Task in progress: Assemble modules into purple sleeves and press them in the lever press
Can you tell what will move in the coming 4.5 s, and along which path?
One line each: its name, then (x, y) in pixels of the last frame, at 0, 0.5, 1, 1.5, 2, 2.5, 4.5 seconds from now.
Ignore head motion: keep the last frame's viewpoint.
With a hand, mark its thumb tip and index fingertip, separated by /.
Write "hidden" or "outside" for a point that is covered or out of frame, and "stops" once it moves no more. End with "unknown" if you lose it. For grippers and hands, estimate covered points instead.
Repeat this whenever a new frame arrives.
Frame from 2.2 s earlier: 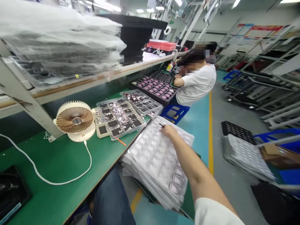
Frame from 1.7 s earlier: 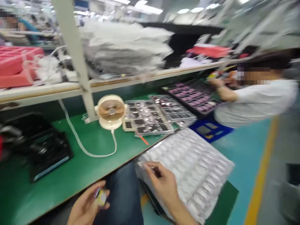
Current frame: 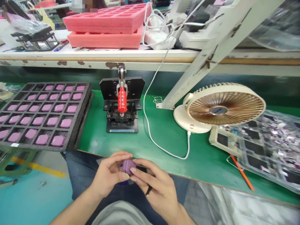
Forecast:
black tweezers: (149, 191) (139, 184) (142, 168) (123, 138) (123, 140) hidden hidden
purple module with yellow-edged battery: (127, 167) (126, 163) (128, 161) (121, 134) (105, 133) (115, 123) (119, 118)
purple back cover: (130, 167) (127, 163) (128, 160) (121, 134) (105, 132) (115, 122) (119, 117)
red press lever handle: (122, 101) (122, 101) (122, 101) (123, 90) (124, 43) (124, 43) (107, 43)
purple cased module: hidden hidden hidden hidden (118, 122) (125, 124) hidden
left hand: (129, 178)/(128, 157) (125, 161)/(126, 151) (126, 164)/(125, 151) (122, 134)/(125, 132) (104, 133)/(108, 129) (114, 126)/(118, 123) (119, 129)/(125, 119)
right hand: (136, 175)/(131, 169) (132, 170)/(130, 161) (131, 162)/(136, 173) (120, 115)/(111, 106) (123, 126)/(121, 126) (132, 129)/(124, 121) unknown

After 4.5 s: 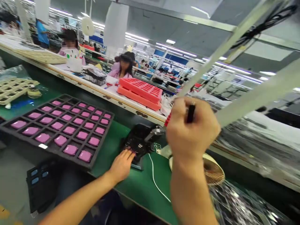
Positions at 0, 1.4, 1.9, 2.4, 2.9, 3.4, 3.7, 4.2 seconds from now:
black tweezers: (191, 114) hidden hidden (173, 198) (179, 212) (179, 214) (176, 220) (176, 165)
red press lever handle: (168, 119) (161, 145) stops
black module with yellow-edged battery: hidden hidden (82, 105) (138, 169) (149, 183) (147, 182) (150, 184) (139, 182)
left hand: (129, 163)/(137, 155) (89, 97)/(85, 94) (83, 104)/(85, 100) (146, 168)/(139, 153) (158, 184)/(152, 173) (154, 183)/(148, 167) (160, 183)/(154, 175) (144, 179)/(140, 173)

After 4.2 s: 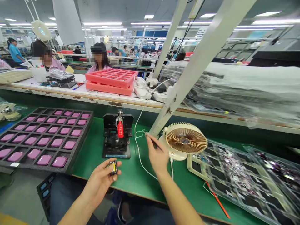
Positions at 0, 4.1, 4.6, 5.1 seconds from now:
black module with yellow-edged battery: (113, 167) hidden hidden (147, 196)
right hand: (147, 138)/(146, 135) outside outside unknown

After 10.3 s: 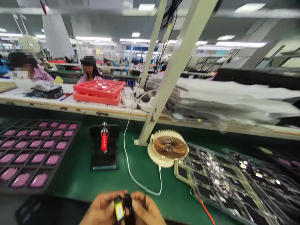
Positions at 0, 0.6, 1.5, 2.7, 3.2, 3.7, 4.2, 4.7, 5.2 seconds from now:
black tweezers: hidden (132, 217) (116, 215) hidden (114, 179) (104, 200) (109, 196) (105, 158) (121, 141)
red press lever handle: (104, 142) (104, 142) (104, 142) (104, 142) (104, 142) (104, 142) (104, 142) (104, 134) (103, 111)
black module with yellow-edged battery: hidden (109, 192) (107, 182) (109, 188) (102, 182) (94, 184) (95, 190) (103, 177) (99, 174)
black back cover: hidden (111, 190) (107, 181) (109, 186) (102, 181) (94, 183) (95, 189) (103, 176) (99, 174)

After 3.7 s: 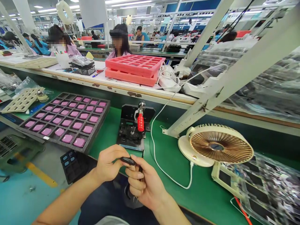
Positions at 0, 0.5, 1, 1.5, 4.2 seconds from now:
black tweezers: (138, 178) (138, 174) (142, 141) (169, 127) (169, 201)
red press lever handle: (141, 122) (141, 122) (140, 116) (146, 89) (146, 89)
black module with yellow-edged battery: (128, 161) (125, 165) (130, 156) (127, 153) hidden
black back cover: (128, 160) (125, 164) (130, 155) (127, 152) hidden
left hand: (126, 156)/(131, 157) (122, 163)/(127, 163) (132, 156)/(135, 155) (127, 155)/(129, 154) (129, 141)/(135, 138)
right hand: (134, 155)/(136, 168) (130, 158)/(130, 173) (139, 128)/(132, 122) (149, 119)/(148, 116) (158, 177)/(153, 179)

